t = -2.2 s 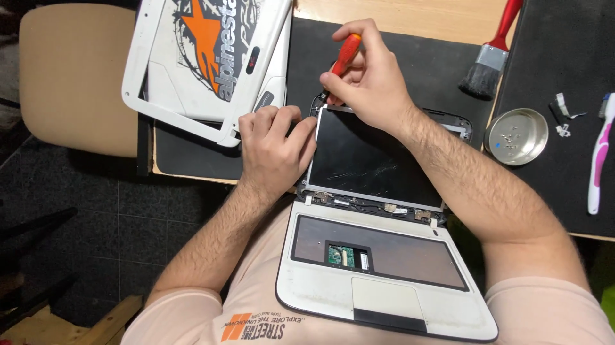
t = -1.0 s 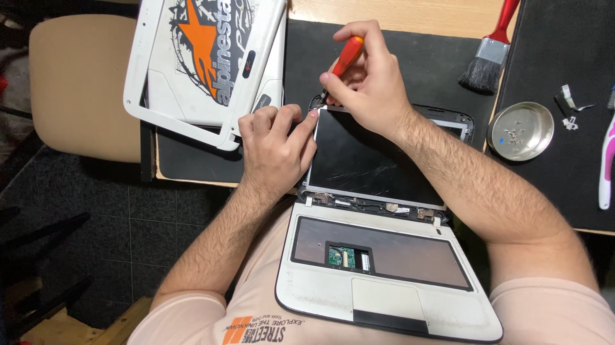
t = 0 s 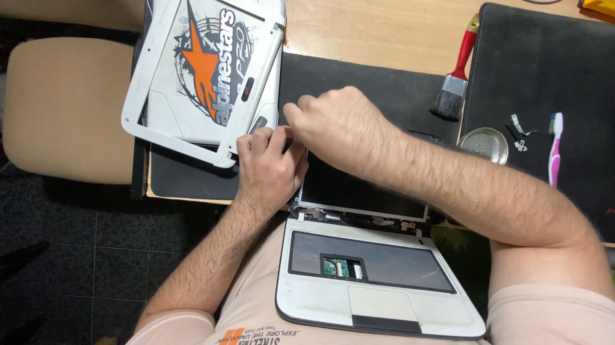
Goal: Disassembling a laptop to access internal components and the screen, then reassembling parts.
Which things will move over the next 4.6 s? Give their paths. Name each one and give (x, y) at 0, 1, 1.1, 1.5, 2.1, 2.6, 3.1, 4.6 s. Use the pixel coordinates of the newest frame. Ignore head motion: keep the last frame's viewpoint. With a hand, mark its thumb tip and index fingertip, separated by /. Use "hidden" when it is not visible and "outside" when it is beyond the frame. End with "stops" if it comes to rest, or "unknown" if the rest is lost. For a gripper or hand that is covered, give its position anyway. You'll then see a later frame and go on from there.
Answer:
red and orange screwdriver: hidden (302, 128) hidden hidden hidden hidden hidden (443, 41)
white screen bezel frame: (204, 72) (204, 72) (204, 72) (204, 72) (204, 72) (204, 72) (204, 72) (358, 140)
left hand: (304, 146)/(299, 146) (306, 150)/(301, 149) (307, 150)/(301, 150) (308, 148)/(300, 151) (308, 150)/(301, 148) (309, 148)/(301, 147) (303, 148)/(304, 139) (304, 208)/(311, 187)
right hand: (307, 123)/(304, 121) (316, 123)/(318, 119) (311, 123)/(319, 118) (309, 118)/(316, 119) (315, 119)/(317, 124) (311, 119)/(313, 125) (331, 116)/(329, 114) (418, 193)/(425, 160)

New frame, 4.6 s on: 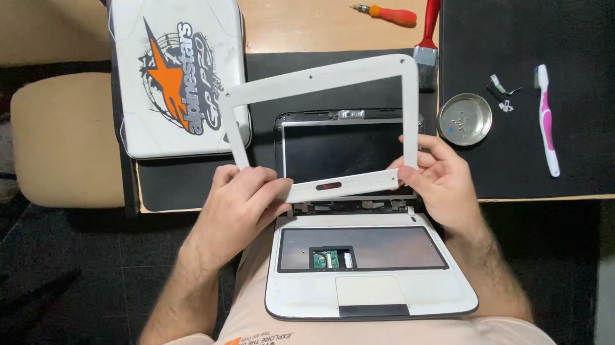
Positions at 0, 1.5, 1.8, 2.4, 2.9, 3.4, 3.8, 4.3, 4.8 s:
white screen bezel frame: (325, 127) (352, 155) (348, 155) (353, 140) (349, 125) stops
small white laptop without keyboard: (354, 217) (354, 215) (355, 216) (356, 209) (350, 191) stops
left hand: (286, 203)/(289, 181) (283, 199)/(277, 166) (282, 201)/(276, 181) (277, 191)/(286, 163) (270, 176)/(279, 145) (308, 185)/(268, 135) (309, 182)/(267, 129) (311, 183)/(264, 127) (293, 182)/(276, 154)
right hand: (400, 171)/(403, 137) (409, 197)/(427, 165) (423, 199)/(428, 170) (433, 192)/(440, 166) (422, 175)/(437, 128) (386, 184)/(449, 96) (379, 182)/(438, 97) (374, 183)/(442, 94) (407, 181)/(448, 115)

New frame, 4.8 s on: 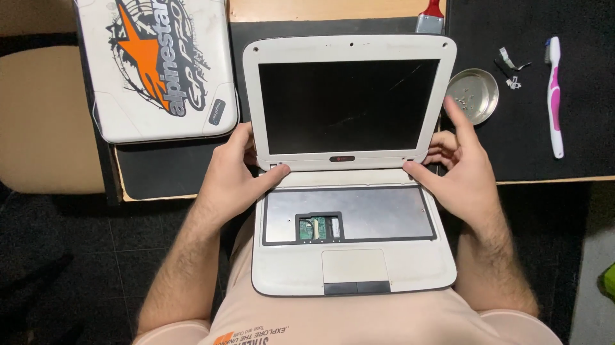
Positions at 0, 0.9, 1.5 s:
left hand: (285, 169)/(267, 140) (263, 163)/(277, 130) (260, 130)/(259, 90)
right hand: (405, 167)/(450, 98) (416, 165)/(420, 131) (432, 134)/(427, 109)

